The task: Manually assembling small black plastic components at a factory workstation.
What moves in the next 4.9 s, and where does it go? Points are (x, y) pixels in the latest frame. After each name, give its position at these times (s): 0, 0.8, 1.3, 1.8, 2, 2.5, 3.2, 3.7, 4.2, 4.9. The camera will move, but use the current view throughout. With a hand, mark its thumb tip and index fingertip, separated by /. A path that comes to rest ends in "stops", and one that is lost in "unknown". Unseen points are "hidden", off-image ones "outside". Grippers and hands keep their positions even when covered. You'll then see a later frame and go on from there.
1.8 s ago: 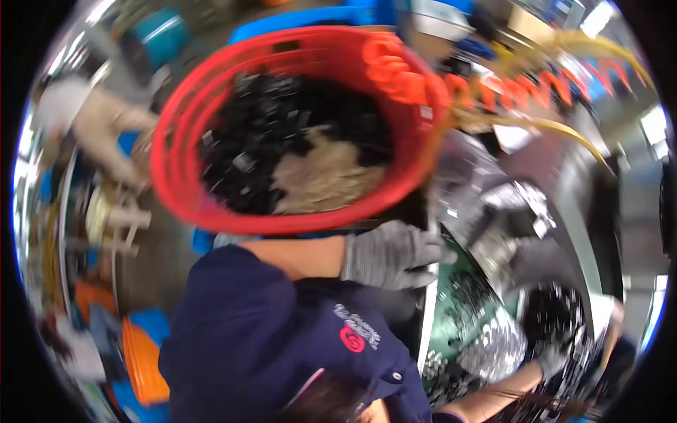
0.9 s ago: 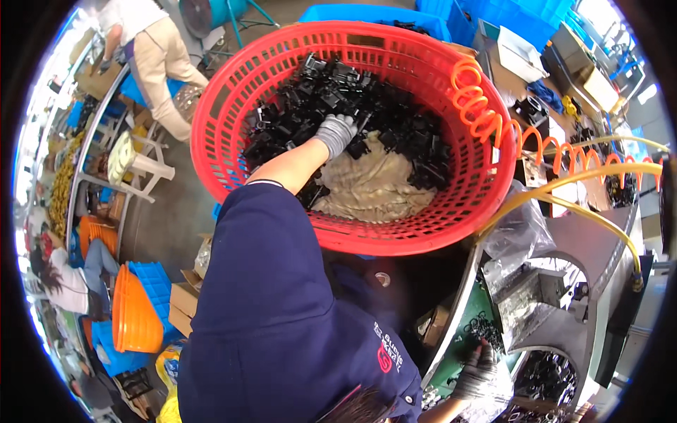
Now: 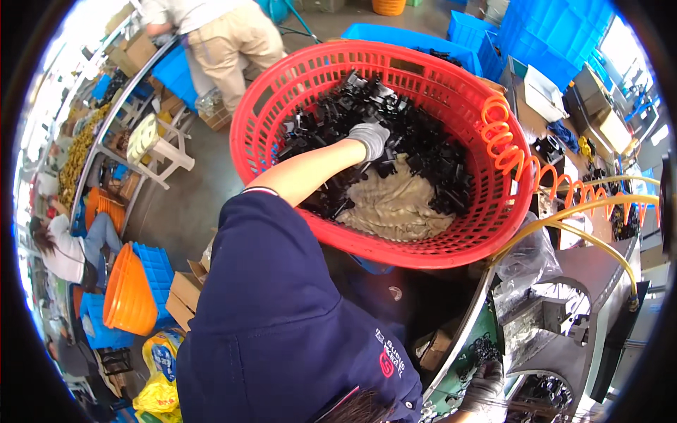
black plastic housing: (382, 126) (470, 367) (454, 364) (450, 365) (454, 370) (451, 364) (463, 356) (464, 352) (463, 354) (465, 362)
small black rubber ring: hidden hidden (464, 365) hidden hidden hidden (471, 355) (471, 350) (470, 354) (472, 364)
left hand: (378, 144)/(382, 140) (485, 347)/(484, 363) (483, 350)/(481, 361) (471, 370)/(490, 357) (469, 377)/(493, 360) (477, 358)/(492, 336) (448, 364)/(476, 344) (451, 358)/(478, 343) (448, 361)/(475, 346) (449, 365)/(486, 352)
right hand: (485, 366)/(487, 363) (473, 382)/(479, 381) (464, 381)/(473, 382) (454, 375)/(468, 374) (459, 371)/(487, 369) (460, 370)/(467, 358) (471, 390)/(474, 387) (435, 415)/(443, 413) (424, 405)/(427, 407) (455, 398)/(460, 399)

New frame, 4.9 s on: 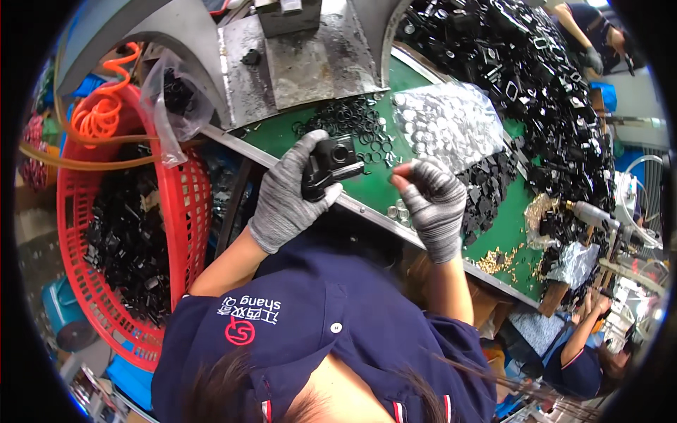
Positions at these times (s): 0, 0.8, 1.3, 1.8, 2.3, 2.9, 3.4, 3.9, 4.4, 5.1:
black plastic housing: (332, 165) (305, 100) (290, 38) (288, 39) (287, 34) (311, 68) (368, 132) (483, 100) hidden hidden
round silver cap: hidden (314, 86) hidden hidden hidden (326, 55) (381, 127) (490, 90) hidden hidden
left hand: (333, 188)/(321, 133) (316, 126)/(279, 76) (295, 41)/(283, 25) (292, 38)/(282, 23) (295, 34)/(285, 23) (325, 96)/(295, 40) (360, 159)/(351, 92) (326, 191)/(335, 142) (143, 185)/(142, 165) (192, 232)/(188, 230)
right hand: (394, 180)/(397, 173) (364, 125)/(365, 101) (386, 139)/(381, 129) (386, 139)/(381, 131) (385, 139)/(381, 131) (373, 119)/(393, 84) (407, 102)/(377, 101) (502, 102)/(483, 91) (386, 124)/(383, 111) (373, 151)/(372, 142)

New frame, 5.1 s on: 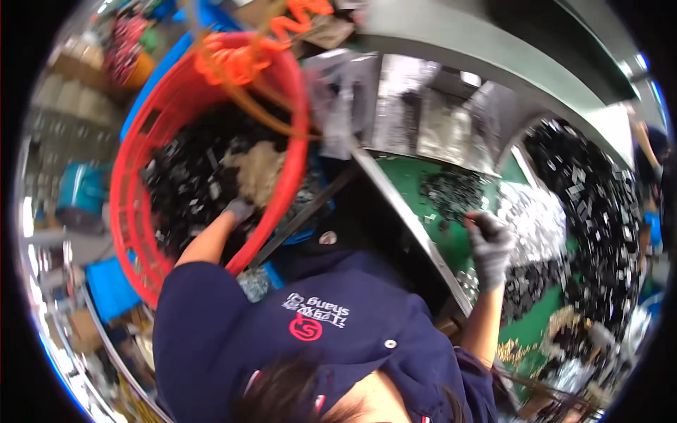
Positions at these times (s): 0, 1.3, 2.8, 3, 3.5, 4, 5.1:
black plastic housing: hidden (414, 237) (406, 217) (418, 229) (436, 242) (452, 219) (421, 215)
small black rubber ring: hidden (434, 231) (409, 207) (428, 222) hidden hidden hidden
left hand: (256, 207)/(252, 203) (404, 214)/(428, 200) (407, 243)/(408, 196) (417, 254)/(424, 204) (432, 264)/(443, 216) (440, 243)/(447, 190) (418, 236)/(416, 184)
right hand: (466, 220)/(468, 212) (428, 246)/(442, 233) (473, 273)/(482, 265) (467, 272)/(472, 261) (468, 273)/(474, 260) (469, 212)/(471, 198) (438, 232)/(444, 188)

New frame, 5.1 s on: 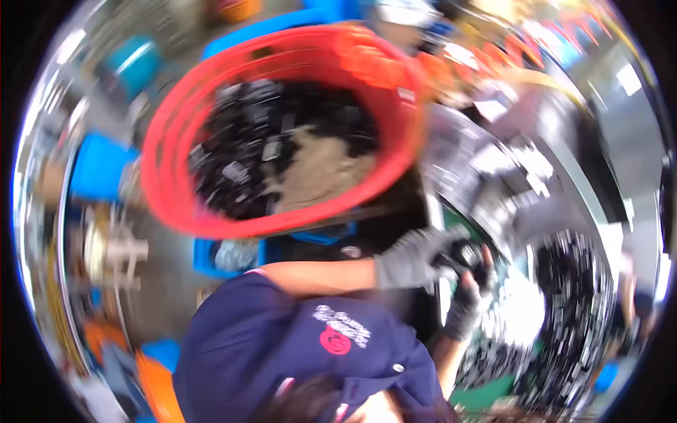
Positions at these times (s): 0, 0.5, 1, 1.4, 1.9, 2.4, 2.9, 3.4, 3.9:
black plastic housing: (461, 258) (515, 187) (517, 181) (517, 181) (519, 181) (502, 245) (561, 281) hidden hidden
round silver cap: (470, 255) (523, 186) (527, 179) (523, 196) (518, 219) (510, 244) hidden hidden hidden
left hand: (451, 273)/(469, 233) (511, 203)/(516, 171) (516, 192)/(516, 172) (518, 192)/(516, 173) (519, 193)/(518, 170) (490, 261)/(510, 222) (433, 256)/(456, 234) (316, 142)/(319, 124) (320, 134)/(322, 111)
right hand: (466, 276)/(479, 249) (475, 281)/(480, 274) (474, 281)/(478, 274) (474, 281)/(475, 274) (474, 281)/(476, 274) (510, 272)/(515, 258) (568, 293)/(563, 278) (559, 285)/(560, 273) (467, 272)/(474, 259)

